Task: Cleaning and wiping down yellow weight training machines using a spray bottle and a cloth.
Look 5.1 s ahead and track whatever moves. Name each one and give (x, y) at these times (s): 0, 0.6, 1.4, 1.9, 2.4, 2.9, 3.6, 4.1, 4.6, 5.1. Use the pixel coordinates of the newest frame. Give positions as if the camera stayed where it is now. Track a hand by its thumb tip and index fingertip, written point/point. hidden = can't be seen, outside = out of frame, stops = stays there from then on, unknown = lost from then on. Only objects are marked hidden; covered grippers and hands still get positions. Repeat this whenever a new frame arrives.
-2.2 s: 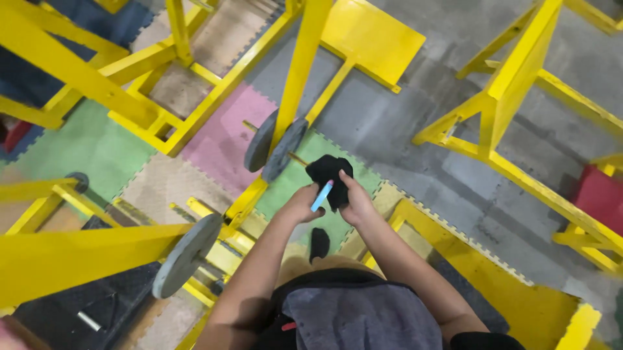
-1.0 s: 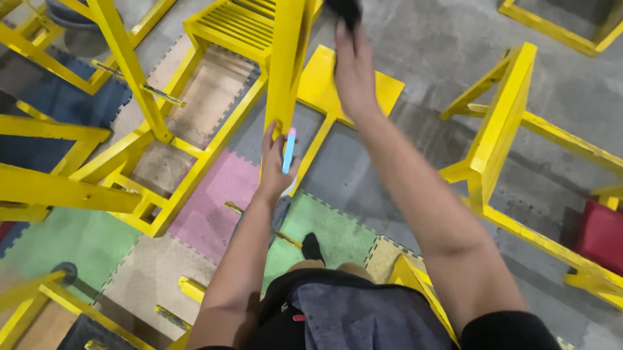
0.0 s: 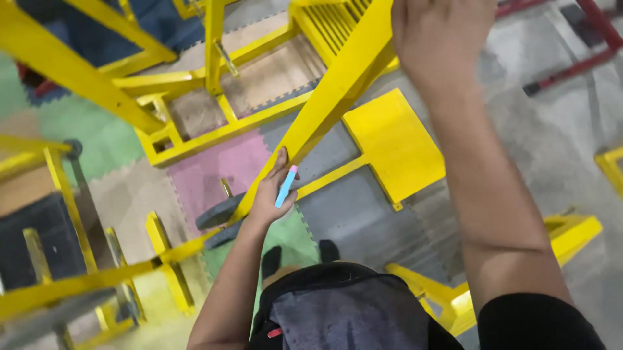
spray bottle with blue trigger head: (285, 190) (272, 234) (245, 256) (224, 264) (216, 249) (204, 249) (195, 237) stops
black cleaning cloth: (307, 113) (286, 144) (262, 184) (245, 204) (249, 195) (212, 215) (232, 209) (196, 229) (250, 212) (248, 205)
left hand: (293, 191)/(294, 175) (279, 232)/(270, 211) (253, 248)/(239, 234) (232, 257)/(219, 247) (221, 244)/(210, 234) (215, 234)/(203, 229) (204, 229)/(190, 225) stops

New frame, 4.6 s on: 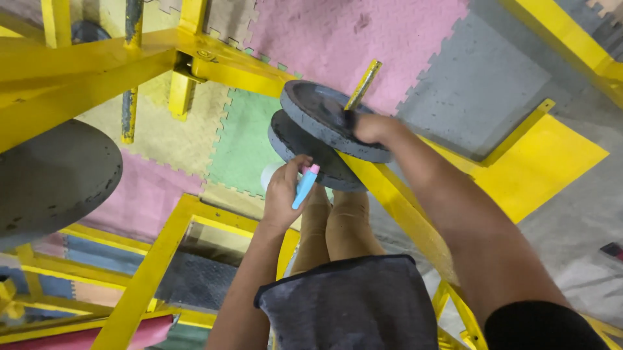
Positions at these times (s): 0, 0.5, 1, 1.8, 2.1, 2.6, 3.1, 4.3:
spray bottle with blue trigger head: (297, 185) (297, 182) (298, 180) (303, 196) (297, 221) (286, 278) (284, 276) (313, 277)
black cleaning cloth: (349, 121) (363, 130) (341, 123) (303, 110) (287, 102) (346, 161) (279, 125) (385, 192)
left hand: (311, 180)/(306, 159) (309, 178)/(307, 155) (306, 177)/(307, 154) (312, 194)/(308, 173) (308, 223)/(301, 196) (297, 274)/(287, 259) (294, 274)/(283, 260) (323, 274)/(317, 262)
right hand: (361, 133)/(362, 132) (365, 134)/(362, 139) (335, 125)/(340, 132) (309, 118)/(297, 106) (295, 125)/(283, 103) (355, 177)/(345, 155) (288, 140)/(270, 130) (387, 194)/(385, 181)

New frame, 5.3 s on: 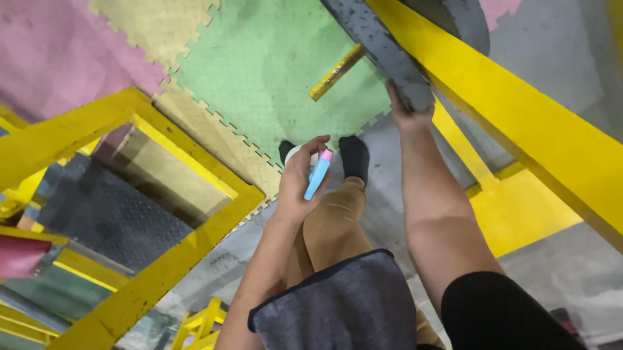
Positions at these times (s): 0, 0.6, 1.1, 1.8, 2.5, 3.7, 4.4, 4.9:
spray bottle with blue trigger head: (313, 171) (324, 215) (266, 268) (225, 293) outside outside hidden hidden
black cleaning cloth: (409, 99) (396, 104) (263, 221) (199, 278) outside hidden hidden hidden
left hand: (325, 169)/(322, 142) (340, 214)/(334, 181) (282, 263)/(263, 244) (233, 292)/(232, 279) outside unknown
right hand: (430, 94)/(411, 79) (427, 95)/(410, 85) (271, 237)/(268, 222) (194, 256)/(192, 268) outside unknown

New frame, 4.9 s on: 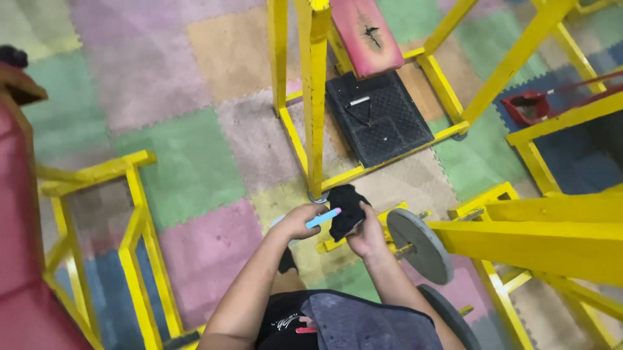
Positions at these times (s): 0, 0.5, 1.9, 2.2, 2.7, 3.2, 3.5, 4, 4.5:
spray bottle with blue trigger head: (313, 221) (269, 169) outside outside outside outside outside outside outside
black cleaning cloth: (347, 209) (347, 104) outside outside outside outside outside outside (330, 24)
left hand: (317, 231)/(327, 215) (275, 176)/(283, 155) outside outside outside outside outside outside outside
right hand: (363, 206)/(350, 199) (364, 94)/(354, 93) outside outside outside outside outside/(329, 3) outside/(324, 3) (333, 11)/(320, 19)

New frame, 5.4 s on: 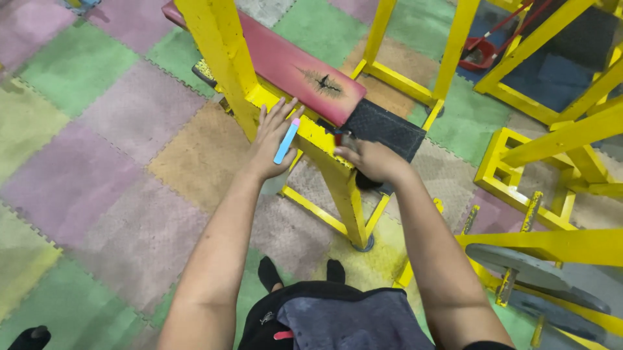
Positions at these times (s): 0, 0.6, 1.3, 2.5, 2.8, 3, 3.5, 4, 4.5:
spray bottle with blue trigger head: (281, 158) (279, 156) (265, 154) (252, 144) (259, 147) (264, 150) (309, 221) (341, 233) (336, 237)
black cleaning cloth: (356, 160) (307, 114) (343, 135) (349, 154) (351, 162) (347, 186) (347, 183) (347, 206) (349, 224)
left hand: (292, 147)/(303, 107) (291, 144)/(280, 96) (276, 146)/(282, 107) (266, 131)/(271, 120) (271, 136)/(277, 111) (274, 143)/(280, 113) (314, 222)/(323, 204) (346, 237)/(353, 222) (339, 241)/(342, 231)
right hand: (336, 149)/(350, 150) (290, 97)/(290, 106) (318, 144)/(330, 126) (328, 177)/(322, 165) (337, 173)/(361, 157) (340, 188)/(352, 176) (353, 183)/(358, 173) (359, 207)/(350, 206) (352, 223)/(347, 223)

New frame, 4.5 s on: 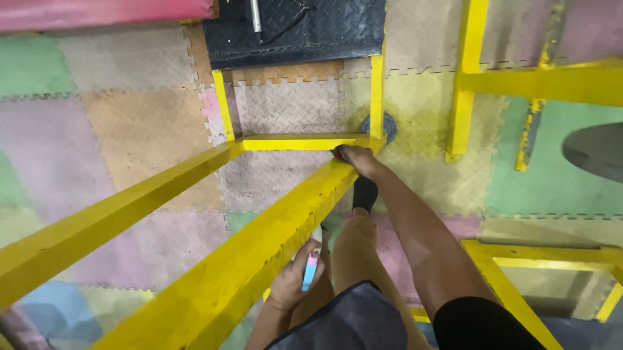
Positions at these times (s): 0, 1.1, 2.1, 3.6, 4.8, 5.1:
spray bottle with blue trigger head: (311, 262) (256, 341) outside outside outside outside
black cleaning cloth: (342, 153) (286, 231) outside outside outside outside
left hand: (319, 261)/(314, 245) (266, 338)/(262, 320) outside outside outside outside
right hand: (343, 152)/(340, 151) (308, 214)/(268, 216) outside outside outside outside

